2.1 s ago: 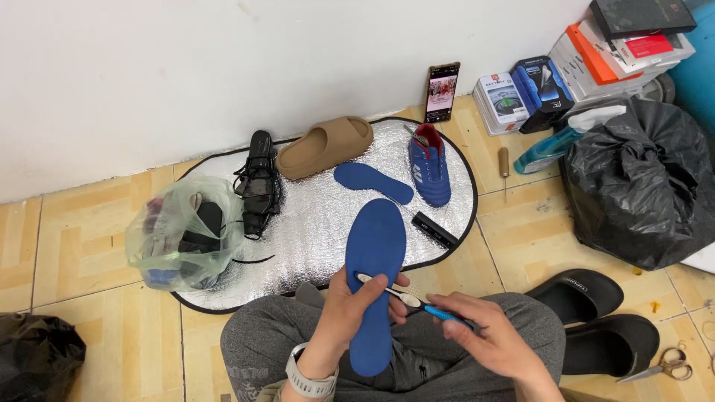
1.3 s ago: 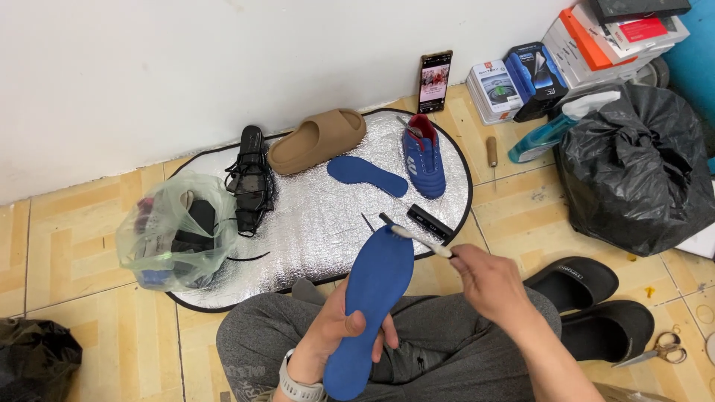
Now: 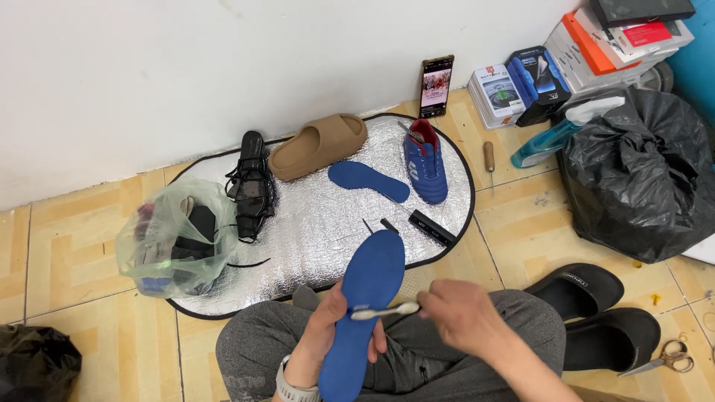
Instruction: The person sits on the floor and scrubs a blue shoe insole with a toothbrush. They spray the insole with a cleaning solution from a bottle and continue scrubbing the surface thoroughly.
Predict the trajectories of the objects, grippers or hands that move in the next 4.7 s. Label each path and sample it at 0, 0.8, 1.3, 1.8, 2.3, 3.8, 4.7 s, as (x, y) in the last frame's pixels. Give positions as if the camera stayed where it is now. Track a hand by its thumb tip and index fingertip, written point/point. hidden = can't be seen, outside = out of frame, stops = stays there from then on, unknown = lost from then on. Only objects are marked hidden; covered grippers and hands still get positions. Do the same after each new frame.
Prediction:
blue insole: (361, 310) (349, 305) (340, 307) (311, 274) (307, 270) (301, 275) (294, 267)
white and blue toothbrush: (407, 308) (438, 259) (393, 293) (370, 300) (355, 305) (371, 313) (449, 284)
left hand: (344, 295)/(378, 273) (331, 293)/(362, 275) (319, 266)/(362, 273) (292, 237)/(324, 251) (279, 235)/(321, 250) (265, 235)/(316, 247) (256, 231)/(310, 242)
right hand: (422, 300)/(426, 303) (450, 263)/(448, 266) (408, 286)/(413, 295) (385, 302)/(381, 301) (367, 307)/(366, 306) (383, 315)/(383, 313) (465, 286)/(464, 287)

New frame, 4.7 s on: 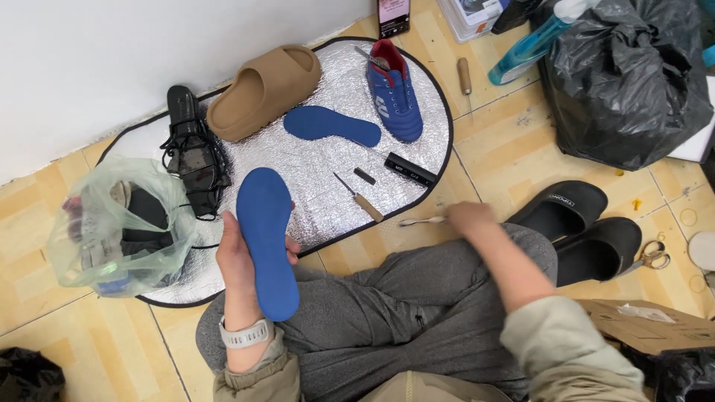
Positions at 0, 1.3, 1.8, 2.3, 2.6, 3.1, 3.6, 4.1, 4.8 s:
blue insole: (268, 240) (243, 236) (242, 236) (245, 235) (249, 235) (256, 236) stops
white and blue toothbrush: (436, 219) (360, 223) (343, 200) (323, 226) (398, 220) (419, 219) (384, 213) (378, 214) (396, 209)
wooden-handled awl: (361, 201) (361, 201) (334, 188) (300, 219) stops
left hand: (211, 208)/(281, 208) (186, 215)/(250, 192) (185, 220)/(242, 192) (185, 215)/(241, 197) (189, 215)/(252, 202) (214, 215)/(259, 196) (214, 218)/(260, 194) (206, 218)/(261, 200) (204, 212)/(261, 202)
right hand: (453, 218)/(451, 219) (366, 235)/(373, 240) (344, 212)/(360, 217) (331, 245)/(338, 233) (392, 229)/(394, 234) (407, 225)/(409, 230) (393, 232)/(393, 221) (379, 229)/(385, 228) (402, 229)/(401, 230)

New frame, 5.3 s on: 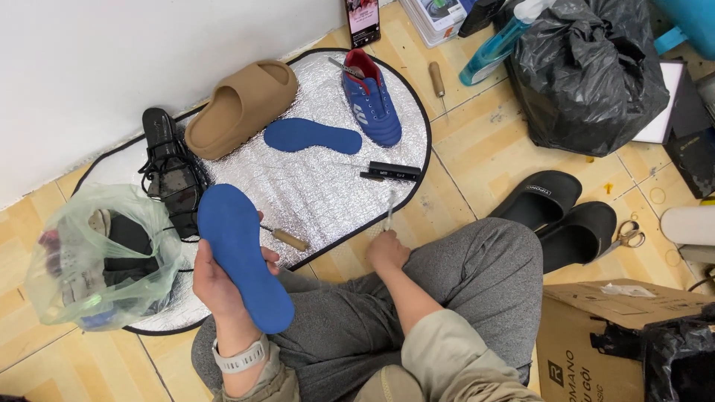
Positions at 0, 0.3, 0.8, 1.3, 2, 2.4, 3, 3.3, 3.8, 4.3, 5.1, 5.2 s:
blue insole: (241, 256) (245, 257) (244, 254) (244, 253) (246, 245) (248, 247) (247, 247) (245, 246) (248, 245) stops
white and blue toothbrush: (388, 221) (356, 231) (362, 255) (456, 198) (453, 208) (437, 207) (461, 201) (452, 207) (440, 211) (468, 192) (453, 154) (445, 160)
left hand: (187, 238)/(247, 224) (200, 240)/(245, 215) (191, 236)/(249, 219) (192, 235)/(249, 221) (211, 233)/(245, 211) (214, 234)/(244, 213) (214, 233)/(243, 211) (211, 233)/(243, 211) (203, 227)/(256, 223) (203, 223)/(257, 221) (213, 217)/(265, 214) (219, 227)/(250, 206)
right hand: (382, 237)/(385, 242) (358, 246)/(362, 252) (375, 254)/(374, 252) (474, 199)/(472, 202) (469, 206)/(462, 208) (452, 207)/(450, 208) (477, 203)/(472, 202) (477, 206)/(459, 203) (453, 211)/(449, 209) (482, 197)/(479, 192) (466, 163)/(457, 170) (457, 170)/(455, 167)

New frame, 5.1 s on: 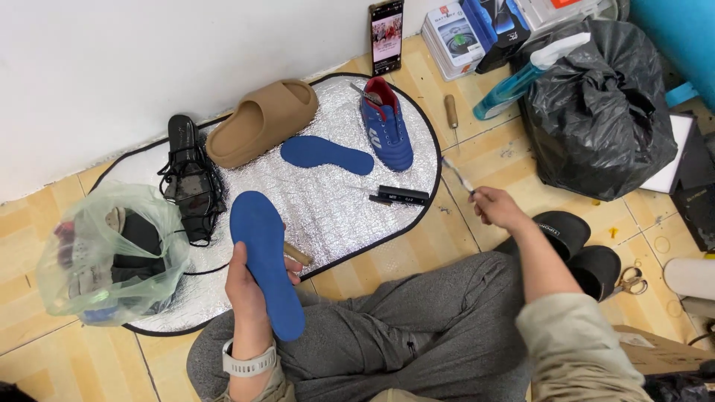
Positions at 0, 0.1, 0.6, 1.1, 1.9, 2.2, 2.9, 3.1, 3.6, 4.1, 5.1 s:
blue insole: (266, 262) (265, 260) (269, 260) (325, 280) (351, 308) (354, 310) (369, 323) (369, 316) (375, 320) (392, 307) (307, 284)
white and blue toothbrush: (467, 185) (459, 189) (457, 185) (403, 255) (407, 250) (406, 249) (413, 253) (389, 285) (404, 260) (376, 246) (346, 205)
left hand: (231, 233)/(280, 232) (235, 243)/(266, 223) (239, 247)/(276, 233) (280, 253)/(342, 247) (310, 302)/(357, 262) (305, 298)/(361, 263) (357, 342)/(374, 270) (369, 336)/(374, 273) (401, 364)/(370, 267) (409, 357)/(397, 288) (321, 306)/(321, 267)
right hand: (479, 195)/(471, 202) (470, 201)/(468, 198) (469, 195)/(462, 203) (414, 262)/(414, 273) (426, 258)/(421, 259) (423, 257)/(421, 258) (428, 264)/(427, 268) (409, 294)/(404, 288) (415, 275)/(412, 274) (384, 266)/(381, 259) (351, 220)/(354, 223)

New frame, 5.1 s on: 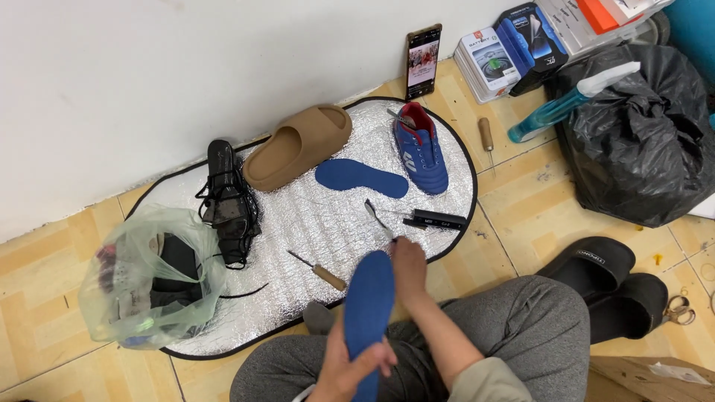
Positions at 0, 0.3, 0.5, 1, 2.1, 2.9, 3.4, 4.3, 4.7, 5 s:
blue insole: (366, 322) (263, 295) (262, 298) (276, 297) (280, 301) stops
white and blue toothbrush: (388, 231) (436, 215) (399, 227) (391, 231) (456, 257) (425, 238) (446, 250) (447, 255) (441, 262) (456, 262)
small black stick: (414, 223) (414, 223) (415, 227) (417, 235) (340, 267) stops
black rectangular lighter: (439, 220) (442, 222) (404, 237) (312, 252) stops
left hand: (385, 347)/(377, 303) (271, 300)/(262, 255) (263, 299)/(255, 261) (278, 290)/(278, 260) (275, 294)/(280, 262) (274, 292)/(278, 261) (279, 293)/(283, 266) stops
right hand: (393, 246)/(395, 249) (447, 236)/(448, 212) (408, 250)/(416, 231) (386, 242)/(394, 227) (449, 270)/(447, 270) (425, 248)/(418, 255) (447, 266)/(442, 268) (446, 270)/(441, 274) (440, 274)/(434, 278) (451, 272)/(446, 273)

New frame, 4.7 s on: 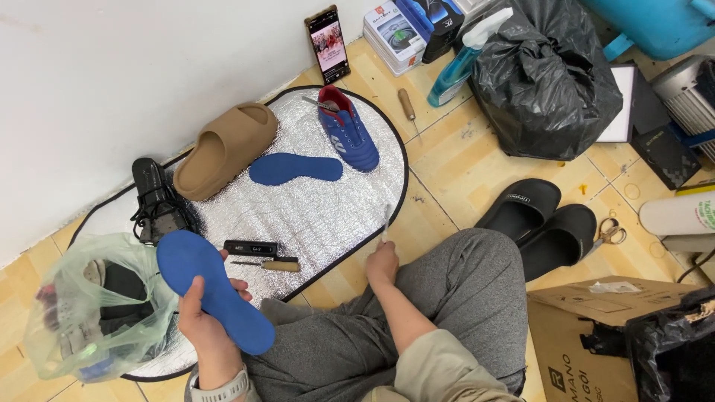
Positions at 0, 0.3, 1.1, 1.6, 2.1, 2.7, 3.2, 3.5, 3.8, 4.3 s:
blue insole: (210, 290) (211, 292) (213, 290) (214, 290) (212, 289) (218, 287) (220, 286) stops
white and blue toothbrush: (384, 232) (398, 229) (361, 239) (416, 207) (429, 203) (431, 213) (446, 197) (437, 205) (457, 208) (461, 188)
right hand: (384, 244)/(381, 249) (395, 240)/(392, 242) (370, 245)/(368, 245) (423, 217)/(423, 214) (440, 209)/(439, 207) (444, 215)/(440, 217) (457, 202)/(455, 204) (448, 207)/(447, 206) (472, 210)/(463, 210) (480, 188)/(475, 191)

